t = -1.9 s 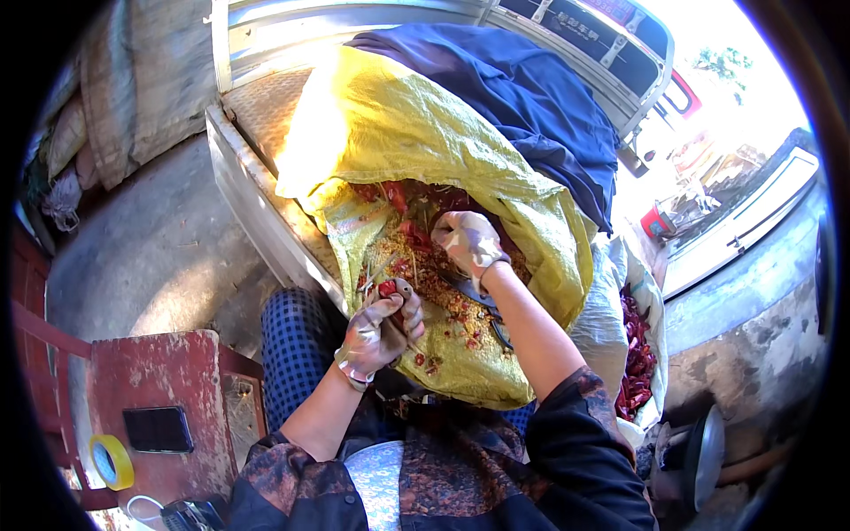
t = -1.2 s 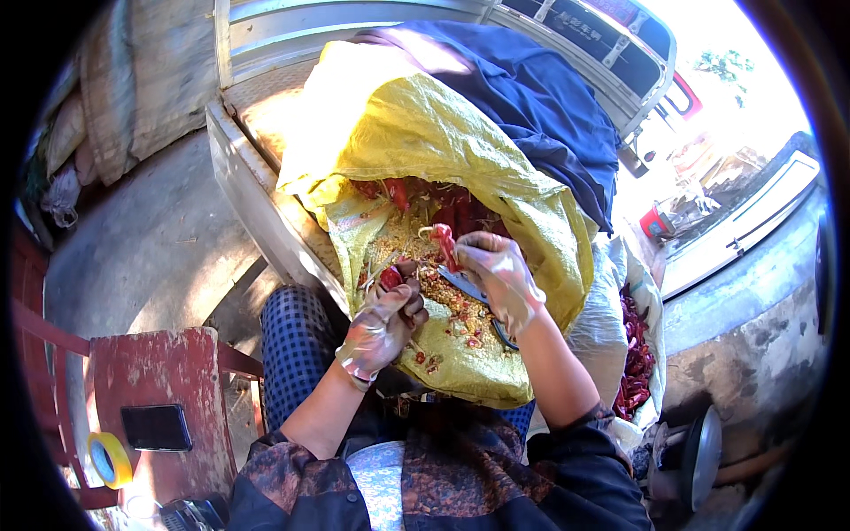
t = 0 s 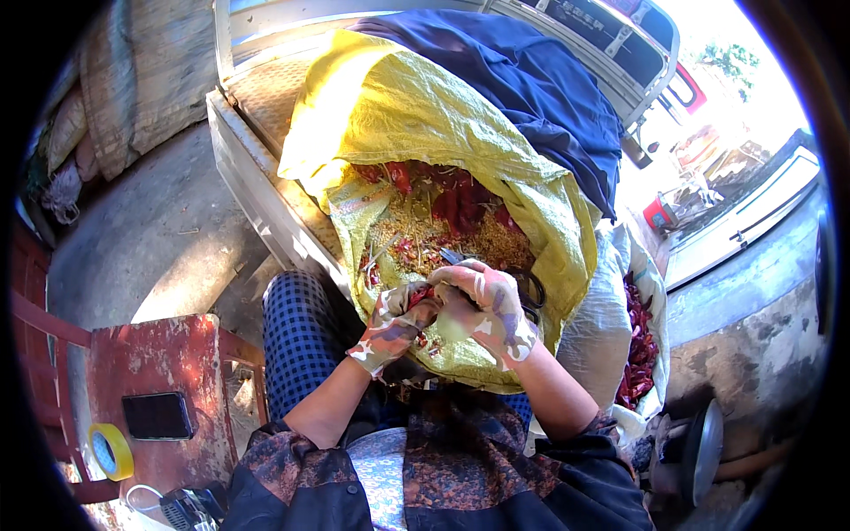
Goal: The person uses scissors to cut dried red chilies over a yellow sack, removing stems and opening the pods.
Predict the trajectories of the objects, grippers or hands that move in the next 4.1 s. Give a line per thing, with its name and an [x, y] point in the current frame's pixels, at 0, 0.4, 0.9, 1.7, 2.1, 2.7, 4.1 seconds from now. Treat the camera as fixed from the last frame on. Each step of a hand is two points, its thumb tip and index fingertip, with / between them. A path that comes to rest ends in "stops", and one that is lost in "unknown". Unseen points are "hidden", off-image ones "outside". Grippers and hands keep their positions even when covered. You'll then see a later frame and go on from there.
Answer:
bunch of dried red chilies: [418, 297] [425, 297] [413, 294] [403, 295] [398, 294] [390, 280] [398, 280]
left hand: [419, 306]/[429, 286] [426, 310]/[433, 294] [422, 296]/[425, 305] [418, 298]/[422, 289] [391, 272]/[400, 287] [402, 287]/[406, 278] [419, 286]/[419, 270]
right hand: [445, 299]/[436, 279] [447, 280]/[442, 277] [442, 300]/[434, 283] [468, 271]/[460, 267] [466, 226]/[458, 217] [466, 202]/[460, 190] [463, 234]/[478, 228]

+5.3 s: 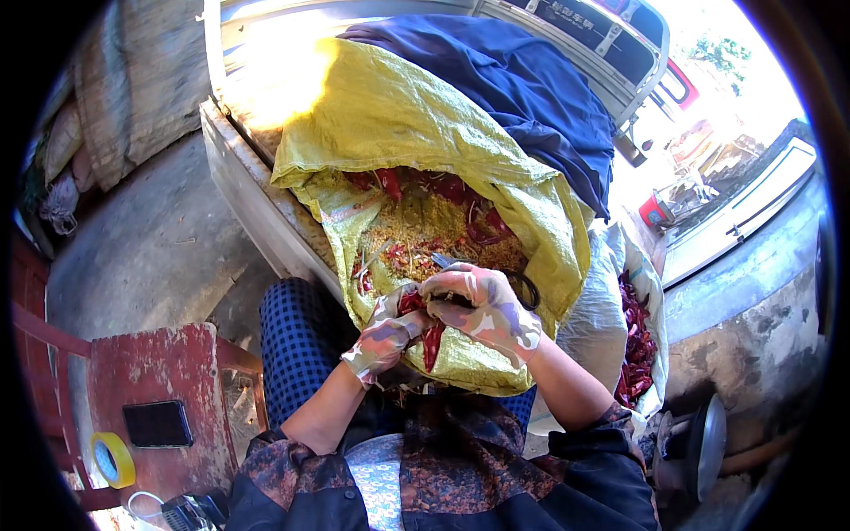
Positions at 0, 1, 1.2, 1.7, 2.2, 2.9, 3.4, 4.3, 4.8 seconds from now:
bunch of dried red chilies: [414, 308] [415, 318] [401, 316] [398, 315] [384, 311] [405, 296] [405, 308] [422, 334] [393, 310]
long dried red chili: [432, 340] [415, 341] [402, 341] [408, 347] [389, 344] hidden hidden hidden hidden
bright red dried chili: [388, 182] [388, 182] [388, 182] [388, 182] [388, 182] [423, 290] hidden hidden hidden
left hand: [426, 317]/[435, 299] [421, 324]/[428, 302] [407, 318]/[415, 300] [407, 318]/[423, 293] [388, 310]/[411, 287] [410, 297]/[413, 280] [421, 325]/[426, 306] [424, 344]/[430, 341] [397, 312]/[405, 291]
right hand: [435, 311]/[423, 294] [454, 275]/[451, 285] [442, 283]/[436, 274] [434, 181]/[429, 179] [404, 198]/[418, 192] [427, 325]/[431, 322] [428, 313]/[423, 295] [448, 293]/[447, 299] [485, 256]/[484, 239]

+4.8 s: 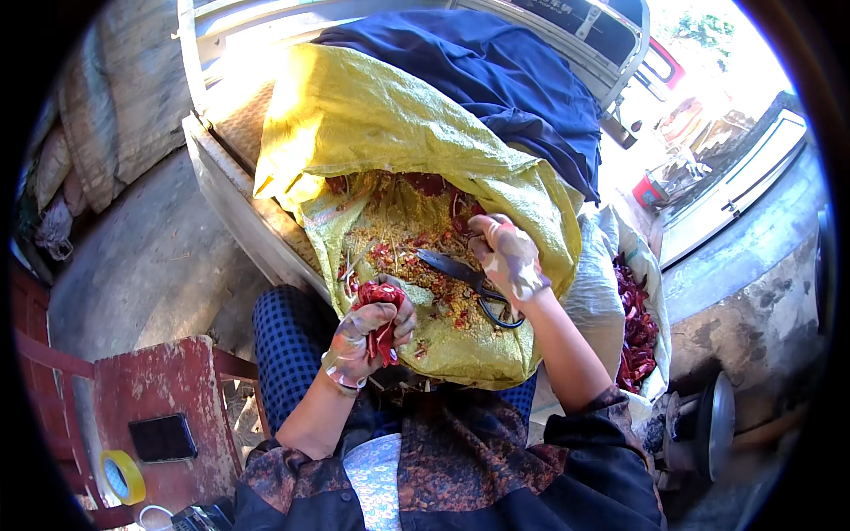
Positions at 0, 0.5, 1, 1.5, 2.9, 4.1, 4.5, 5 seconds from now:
bunch of dried red chilies: [380, 309] [378, 302] [397, 308] [398, 311] [359, 304] [386, 304] stops
dark red dried chili: [467, 219] [444, 268] [419, 310] [413, 315] hidden hidden hidden hidden
left hand: [383, 311]/[390, 289] [396, 303]/[405, 266] [398, 311]/[411, 307] [406, 314]/[420, 293] [373, 309]/[373, 282] [404, 316]/[403, 289] [411, 323]/[414, 305] [406, 313]/[411, 294]
right hand: [472, 248]/[470, 231] [453, 287]/[458, 279] [417, 339]/[427, 317] [422, 306]/[416, 289] [360, 201]/[370, 192] [417, 297]/[414, 278] [421, 302]/[416, 290] [428, 276]/[429, 280]

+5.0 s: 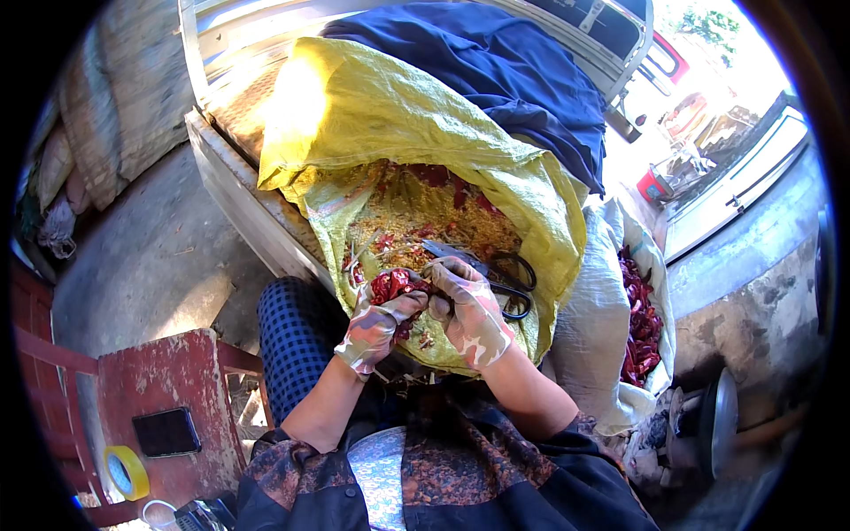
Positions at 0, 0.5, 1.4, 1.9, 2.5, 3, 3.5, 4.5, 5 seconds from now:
yellow woven sack: [420, 185] [420, 185] [420, 185] [420, 185] [420, 185] [429, 191] [428, 192] [387, 119] [365, 120]
bunch of dried red chilies: [397, 292] [404, 314] [397, 305] [403, 308] hidden hidden hidden hidden hidden
left hand: [412, 303]/[416, 284] [417, 314]/[428, 312] [387, 289]/[404, 278] [364, 286]/[415, 265] [449, 313]/[429, 244] [437, 252]/[429, 181] [430, 163]/[433, 142] [455, 204]/[476, 167] [455, 228]/[476, 181]
right hand: [433, 266]/[434, 270] [433, 293]/[427, 285] [399, 343]/[413, 273] [406, 335]/[407, 276] [637, 263]/[661, 239] [516, 169]/[518, 164] [503, 263]/[501, 213] [432, 130]/[439, 120] [432, 136]/[439, 125]

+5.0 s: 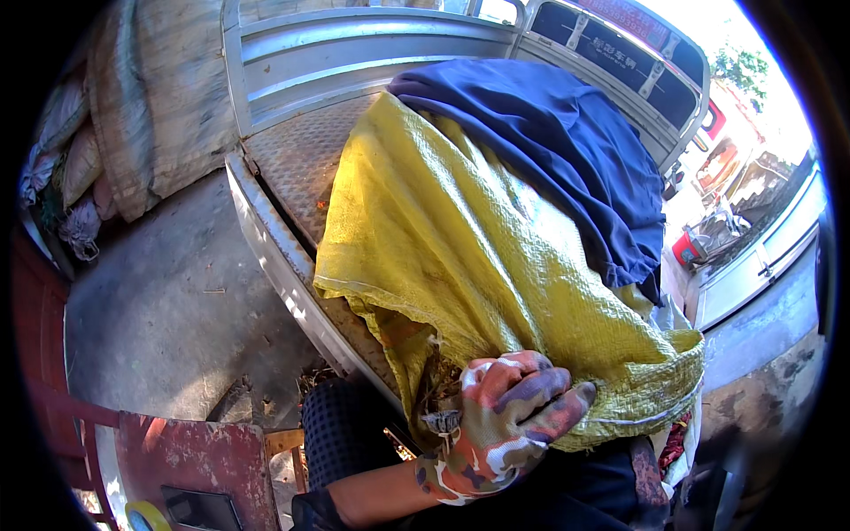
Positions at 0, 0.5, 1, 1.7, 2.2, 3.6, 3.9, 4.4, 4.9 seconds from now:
yellow woven sack: [485, 285] [491, 287] [498, 303] [492, 300] [489, 292] [510, 291] stops
large dried red chili: hidden hidden hidden hidden hidden [514, 438] [514, 438] [522, 420] [517, 440]
left hand: [560, 414]/[600, 391] [563, 419]/[600, 395] [571, 388]/[612, 373] [574, 386]/[598, 376] [572, 377]/[584, 365] [484, 386]/[494, 355] [497, 414]/[503, 387] [508, 424]/[517, 394] [507, 432]/[515, 407]
right hand: [510, 235]/[516, 218] [508, 226]/[512, 210] [510, 328]/[507, 299] [489, 333]/[488, 301] [494, 325]/[494, 294] [619, 324]/[608, 312] [547, 424]/[543, 389] [540, 410]/[540, 399] [530, 433]/[539, 406]

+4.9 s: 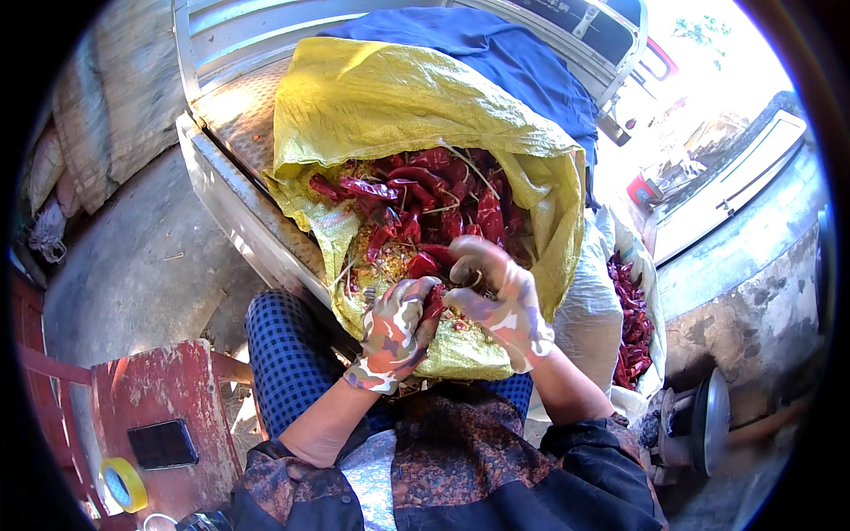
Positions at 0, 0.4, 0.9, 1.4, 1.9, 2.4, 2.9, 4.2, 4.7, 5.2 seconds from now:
large dried red chili: [433, 304] [426, 309] [433, 324] [398, 309] [379, 317] [403, 319] [392, 325] [407, 340] [411, 347] [406, 348]
glossy dried red chili: hidden hidden hidden hidden [448, 272] [448, 272] [444, 274] [421, 337] [425, 349] [426, 342]
left hand: [432, 312]/[433, 280] [434, 317]/[432, 283] [443, 326]/[439, 300] [405, 315]/[402, 295] [392, 306]/[398, 301] [423, 331]/[420, 306] [414, 336]/[413, 322] [429, 343]/[428, 305] [430, 345]/[433, 325] [428, 349]/[426, 326]
right hand: [446, 296]/[449, 264] [436, 308]/[438, 290] [439, 304]/[434, 302] [448, 302]/[441, 297] [476, 270]/[481, 259] [471, 278]/[482, 260] [470, 284]/[466, 278] [427, 334]/[427, 310] [434, 319]/[430, 316] [437, 296]/[429, 313]

